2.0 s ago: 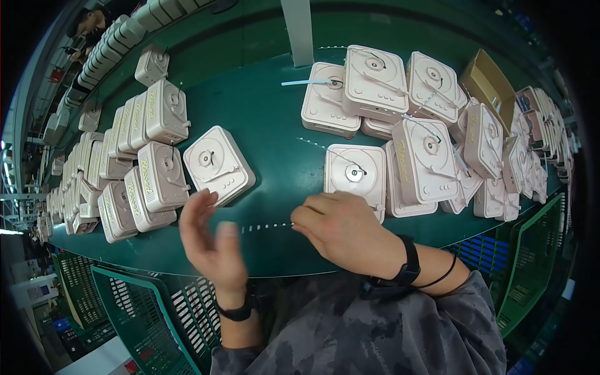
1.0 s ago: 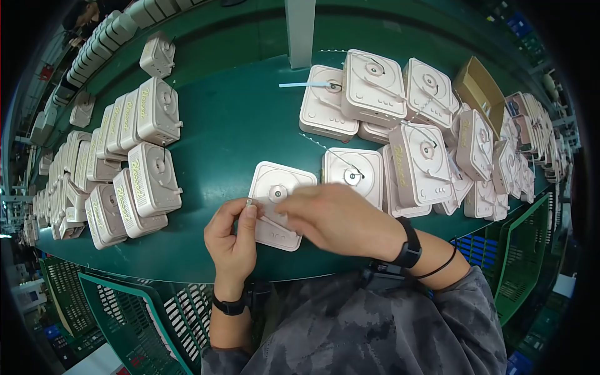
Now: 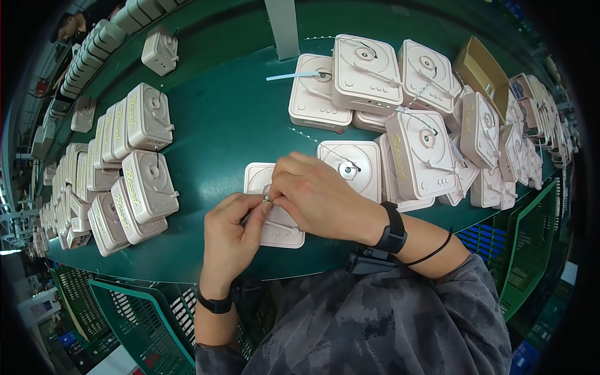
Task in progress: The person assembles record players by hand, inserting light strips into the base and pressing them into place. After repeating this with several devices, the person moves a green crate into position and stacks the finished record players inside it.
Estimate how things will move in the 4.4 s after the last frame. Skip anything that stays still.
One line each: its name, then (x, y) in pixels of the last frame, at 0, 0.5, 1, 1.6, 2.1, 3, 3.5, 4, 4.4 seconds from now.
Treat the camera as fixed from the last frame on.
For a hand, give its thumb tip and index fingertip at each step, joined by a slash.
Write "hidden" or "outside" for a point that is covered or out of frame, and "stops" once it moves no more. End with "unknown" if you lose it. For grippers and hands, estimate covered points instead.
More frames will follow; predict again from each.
pink record player: (160, 51) (160, 51) (160, 51) (160, 51) (160, 51) (160, 51) (160, 51) (160, 51) (253, 9)
thin light strip: (266, 199) (263, 195) (268, 198) (270, 198) (273, 200) (276, 198) (279, 204) (300, 229) (300, 229)
bunch of light strips: hidden hidden hidden hidden hidden hidden hidden (504, 98) (500, 86)
left hand: (264, 207)/(265, 200) (257, 204)/(259, 197) (260, 206)/(261, 200) (262, 205)/(264, 200) (264, 205)/(267, 200) (268, 204)/(270, 200) (275, 216)/(273, 205) (211, 18)/(194, 16) (225, 28)/(223, 25)
right hand: (280, 200)/(282, 196) (279, 194)/(281, 191) (280, 195)/(281, 193) (282, 198)/(282, 195) (284, 199)/(284, 197) (288, 199)/(285, 195) (287, 193)/(286, 181) (506, 70)/(504, 77) (480, 97)/(480, 95)

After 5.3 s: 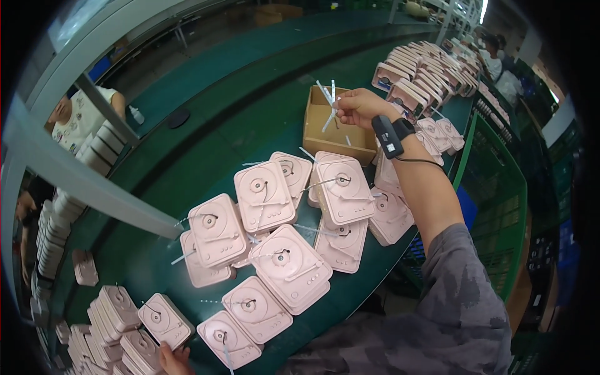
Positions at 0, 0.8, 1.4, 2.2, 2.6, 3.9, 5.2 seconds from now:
pink record player: (229, 341) (229, 341) (229, 341) (229, 341) (247, 302) (261, 289) (261, 289)
pink record player: (257, 309) (257, 309) (257, 309) (257, 309) (285, 282) (288, 276) (288, 276)
pink record player: (289, 264) (289, 264) (289, 264) (294, 251) (328, 230) (336, 225) (336, 225)
pink record player: (305, 298) hidden hidden (295, 290) (325, 267) (334, 273) (334, 273)
pink record player: (166, 321) (171, 332) (171, 332) (171, 332) (171, 332) (222, 335) (211, 343)
bunch of light strips: (330, 103) (208, 325) (201, 335) (177, 331) (199, 308) (177, 353) (189, 363)
left hand: (158, 344)/(165, 336) (190, 319)/(196, 299) (183, 335)/(190, 316) (188, 326)/(198, 327) (211, 304)/(219, 304) (181, 350)/(192, 348) (190, 364)/(198, 359)
right hand: (330, 106)/(330, 108) (204, 319)/(197, 313) (209, 322)/(202, 316) (323, 278)/(330, 243) (352, 257)/(361, 229) (264, 353)/(242, 338) (149, 311)/(120, 298)

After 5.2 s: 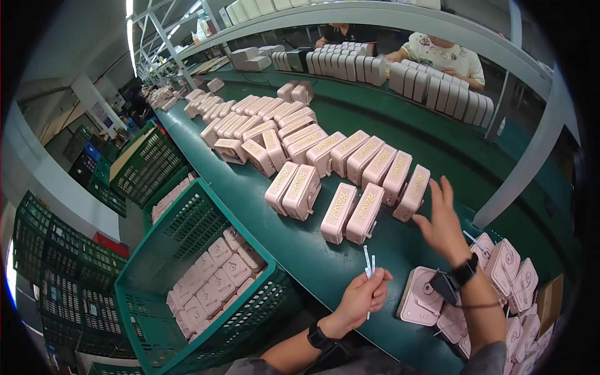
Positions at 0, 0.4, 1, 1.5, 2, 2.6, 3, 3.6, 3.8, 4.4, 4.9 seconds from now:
bunch of light strips: (369, 264) (396, 277) (388, 281) (401, 280) (401, 298) (399, 269) (406, 271) (400, 280) (402, 280) (405, 282) (405, 287)
thin light strip: hidden hidden (438, 307) (450, 299) (452, 300) (438, 273) (446, 271) (447, 278) (449, 277) (447, 275) (451, 277)
left hand: (378, 269)/(389, 278) (404, 282)/(414, 279) (395, 291)/(400, 300) (407, 288)/(406, 297) (412, 309)/(413, 309) (407, 274)/(405, 277) (410, 283)/(409, 282) (407, 287)/(409, 285) (410, 287)/(409, 286) stops
right hand: (420, 216)/(428, 184) (405, 306)/(408, 294) (459, 293)/(459, 295) (432, 300)/(429, 301) (422, 306)/(420, 305) (422, 284)/(423, 279) (421, 287)/(422, 281) (424, 289)/(421, 284) (424, 293)/(422, 286) (421, 291)/(422, 286) (424, 294)/(426, 289)

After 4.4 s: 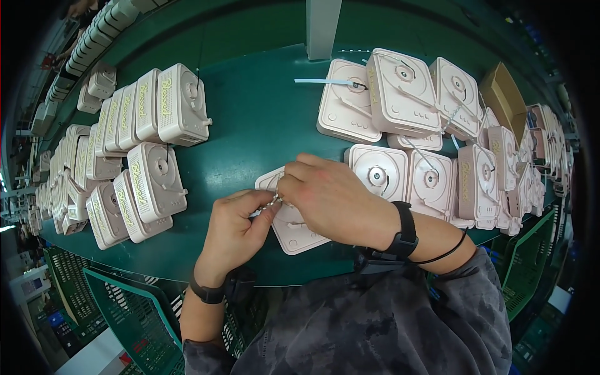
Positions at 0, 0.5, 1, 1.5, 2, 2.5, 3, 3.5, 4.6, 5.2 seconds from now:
pink record player: (293, 212) (293, 212) (293, 212) (298, 207) (267, 102) (281, 93) stops
pink record player: (183, 105) (183, 105) (183, 105) (183, 105) (183, 105) (188, 106) (285, 215) (284, 226) stops
bunch of light strips: (265, 205) (270, 211) (269, 208) (220, 220) (162, 204) (172, 240) (222, 239) (219, 242) (232, 208) (235, 215)
thin light strip: (277, 199) (285, 200) (283, 201) (249, 126) stops
thin light strip: hidden hidden hidden hidden hidden hidden hidden (285, 239) (260, 195) (261, 205)
left hand: (274, 206)/(275, 198) (279, 206)/(280, 201) (277, 206)/(279, 196) (226, 218)/(239, 218) (172, 196)/(186, 193) (184, 233)/(199, 229) (225, 247)/(245, 250) (232, 236)/(243, 237) (259, 200)/(258, 196) (259, 211)/(258, 206)
right hand: (295, 201)/(291, 194) (301, 202)/(298, 197) (295, 199)/(295, 196) (325, 234)/(294, 198) (289, 141)/(283, 103) (181, 152)/(204, 114) (301, 256)/(294, 226) (297, 211)/(299, 218) (278, 200)/(277, 195) (283, 199)/(281, 195)

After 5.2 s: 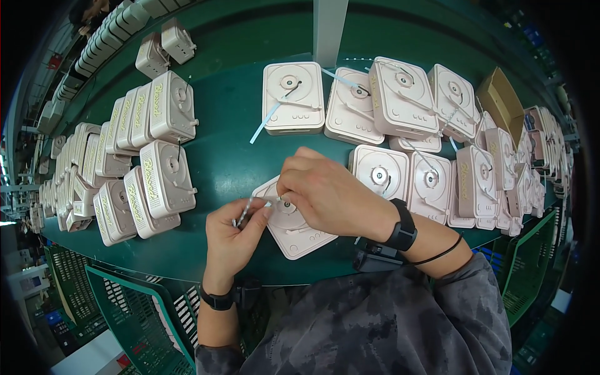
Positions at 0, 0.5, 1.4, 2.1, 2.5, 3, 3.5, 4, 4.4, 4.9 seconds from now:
pink record player: (293, 218) (293, 218) (293, 218) (294, 120) (327, 82) stops
pink record player: (168, 177) (168, 177) (168, 177) (168, 177) (215, 195) (277, 212) (301, 225) stops
bunch of light strips: (243, 214) (254, 216) (262, 214) (168, 205) (194, 219) (229, 236) (262, 254) (223, 249) (231, 222) (266, 237)
thin light strip: (269, 203) (277, 204) (280, 199) hidden hidden (306, 89) stops
thin light strip: hidden hidden hidden hidden hidden hidden hidden (259, 237) (254, 201) (283, 212)
left hand: (267, 210)/(265, 205) (272, 211)/(269, 204) (272, 205)/(272, 199) (173, 194)/(151, 190) (212, 218)/(188, 213) (250, 226)/(245, 221) (281, 243)/(273, 238) (246, 229)/(251, 224) (250, 203)/(254, 199) (283, 216)/(280, 211)
right hand: (290, 198)/(288, 194) (295, 201)/(288, 198) (298, 204)/(290, 193) (317, 172)/(311, 120) (324, 131)/(326, 88) (296, 251)/(279, 170) (278, 244)/(276, 233) (294, 260)/(292, 250) (286, 187)/(288, 173) (299, 213)/(295, 205)

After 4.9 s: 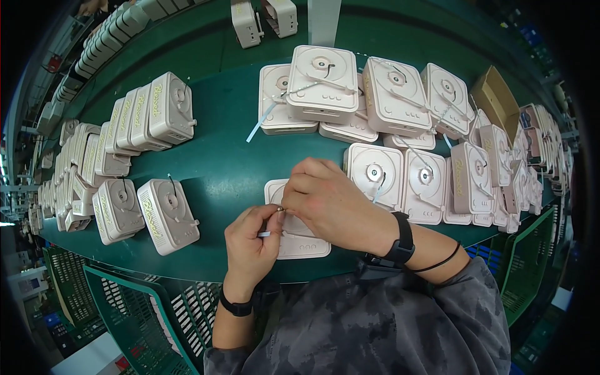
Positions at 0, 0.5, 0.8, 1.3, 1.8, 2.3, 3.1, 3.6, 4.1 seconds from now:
pink record player: (296, 220) (296, 220) (296, 220) (296, 220) (296, 220) (293, 221) (437, 184) stops
pink record player: (280, 16) (280, 16) (280, 16) (280, 16) (280, 16) (280, 16) (280, 16) (360, 10) (423, 70)
pink record player: (247, 23) (247, 23) (247, 23) (247, 23) (247, 23) (247, 23) (247, 23) (341, 12) (372, 78)
bunch of light strips: (263, 234) (266, 231) (267, 230) (275, 232) (283, 240) (251, 239) (210, 175) (225, 215) hidden
left hand: (280, 213)/(277, 208) (279, 221)/(279, 212) (279, 221)/(280, 212) (279, 219)/(281, 213) (287, 218)/(290, 213) (266, 220)/(262, 207) (233, 154)/(240, 157) (243, 195)/(247, 197) (281, 213)/(280, 190)
right hand: (296, 210)/(292, 202) (297, 211)/(296, 204) (296, 211)/(295, 205) (297, 213)/(296, 208) (303, 216)/(300, 209) (300, 237)/(292, 198) (400, 44)/(399, 21) (330, 11)/(354, 9) (430, 143)/(432, 96)

